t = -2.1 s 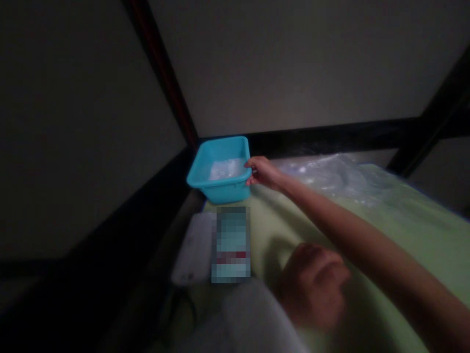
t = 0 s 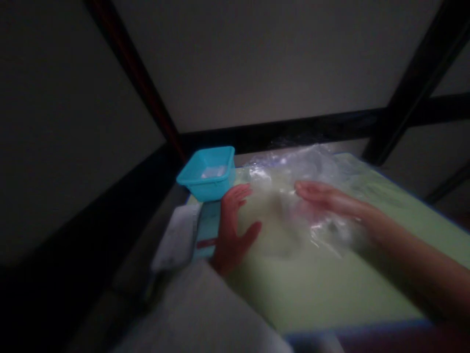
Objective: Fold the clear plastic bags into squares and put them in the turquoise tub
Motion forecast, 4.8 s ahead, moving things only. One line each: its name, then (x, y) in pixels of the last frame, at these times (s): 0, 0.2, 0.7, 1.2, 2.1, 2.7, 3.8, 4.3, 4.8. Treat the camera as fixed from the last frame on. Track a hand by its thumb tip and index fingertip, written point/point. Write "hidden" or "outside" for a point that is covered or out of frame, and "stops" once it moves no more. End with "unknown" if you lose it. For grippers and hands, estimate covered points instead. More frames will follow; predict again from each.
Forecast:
clear plastic bag: (297, 214) (304, 237) (295, 243) (300, 247) (302, 248) (298, 246) (301, 245) (307, 244) (309, 249)
left hand: (262, 220)/(245, 190) (270, 215)/(255, 196) (264, 219)/(257, 204) (265, 224)/(260, 203) (287, 251)/(284, 224) (291, 254)/(285, 227) (294, 267)/(292, 231) (304, 272)/(312, 249) (313, 308)/(318, 261)
right hand: (295, 194)/(300, 196) (299, 199)/(303, 203) (305, 221)/(295, 202) (302, 200)/(302, 202) (314, 196)/(307, 190) (284, 259)/(271, 218) (319, 242)/(337, 249) (296, 214)/(287, 214) (292, 237)/(281, 214)

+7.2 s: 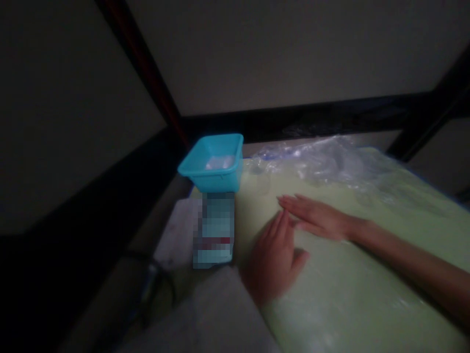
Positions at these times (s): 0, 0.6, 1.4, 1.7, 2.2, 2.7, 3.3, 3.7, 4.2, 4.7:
clear plastic bag: (329, 262) (329, 260) (328, 259) (329, 260) (328, 259) (329, 260) (326, 254) (323, 249) (316, 241) (315, 243)
left hand: (307, 255)/(296, 224) (312, 260)/(294, 225) (311, 265)/(293, 226) stops
right hand: (295, 229)/(279, 206) (294, 232)/(279, 204) (294, 230)/(280, 202) (294, 230)/(280, 202) (296, 227)/(280, 202) (296, 226)/(280, 203) (303, 214)/(289, 194) (307, 200)/(299, 195) (309, 200)/(310, 204) (314, 207)/(317, 209)

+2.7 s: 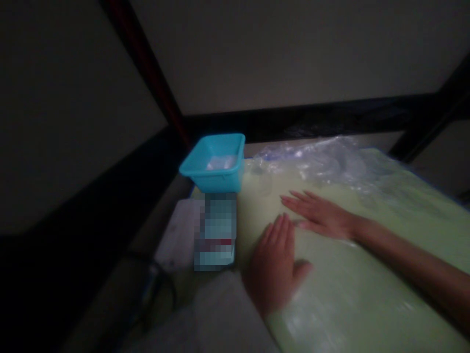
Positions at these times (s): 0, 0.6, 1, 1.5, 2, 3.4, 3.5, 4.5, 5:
clear plastic bag: (332, 263) (329, 256) (325, 251) (318, 243) (318, 245) (319, 245) (318, 245) (320, 240) (325, 244)
right hand: (298, 227)/(282, 204) (305, 216)/(291, 195) (309, 201)/(301, 196) (311, 202)/(312, 206) (317, 208)/(320, 210) (310, 212)/(298, 207) (310, 214)/(297, 207) (373, 273)/(356, 237) (377, 277)/(372, 239)

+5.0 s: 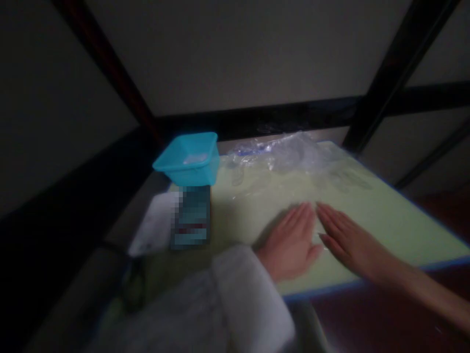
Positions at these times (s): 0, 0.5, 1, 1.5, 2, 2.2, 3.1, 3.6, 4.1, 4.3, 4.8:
left hand: (323, 246)/(315, 213) (323, 247)/(306, 214) (269, 238)/(263, 213) (263, 239)/(258, 214) (315, 224)/(299, 194) (335, 213)/(314, 191) (266, 218)/(257, 197) (266, 223)/(257, 199) (277, 211)/(265, 189) (306, 201)/(292, 183) (273, 208)/(265, 191)
right hand: (322, 240)/(316, 210) (321, 239)/(318, 210) (321, 240)/(317, 210) (315, 215)/(309, 192) (315, 214)/(309, 192) (316, 214)/(310, 191) (320, 205)/(312, 188) (293, 194)/(287, 183) stops

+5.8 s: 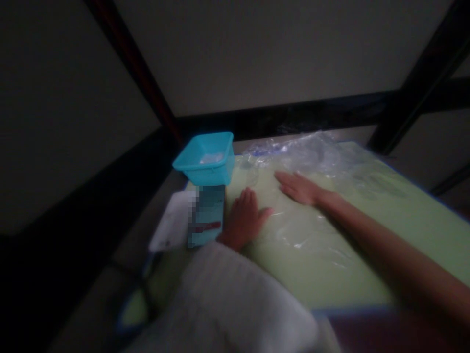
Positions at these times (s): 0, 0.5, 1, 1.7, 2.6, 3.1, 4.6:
left hand: (270, 209)/(256, 193) (292, 197)/(279, 183) (269, 204)/(261, 190) (268, 210)/(254, 194) (286, 219)/(278, 198) (287, 229)/(277, 196) (280, 235)/(281, 204)
right hand: (279, 187)/(272, 176) (281, 189)/(273, 178) (283, 188)/(275, 178) (299, 215)/(292, 189) (317, 259)/(308, 215) (331, 267)/(319, 220) (378, 286)/(348, 249)

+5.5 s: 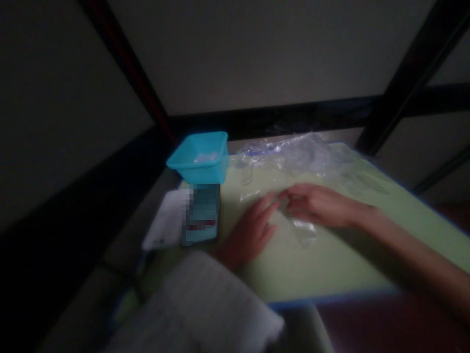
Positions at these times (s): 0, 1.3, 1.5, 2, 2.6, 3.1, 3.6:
left hand: (274, 227)/(280, 208) (322, 274)/(317, 230) (296, 238)/(293, 212) (256, 209)/(258, 203) (250, 203)/(252, 191) (266, 213)/(266, 196) (272, 221)/(265, 200)
right hand: (294, 214)/(289, 213) (305, 195)/(305, 197) (303, 193)/(302, 197) (282, 184)/(271, 184) (292, 184)/(289, 185) (299, 207)/(290, 201) (289, 232)/(278, 199)

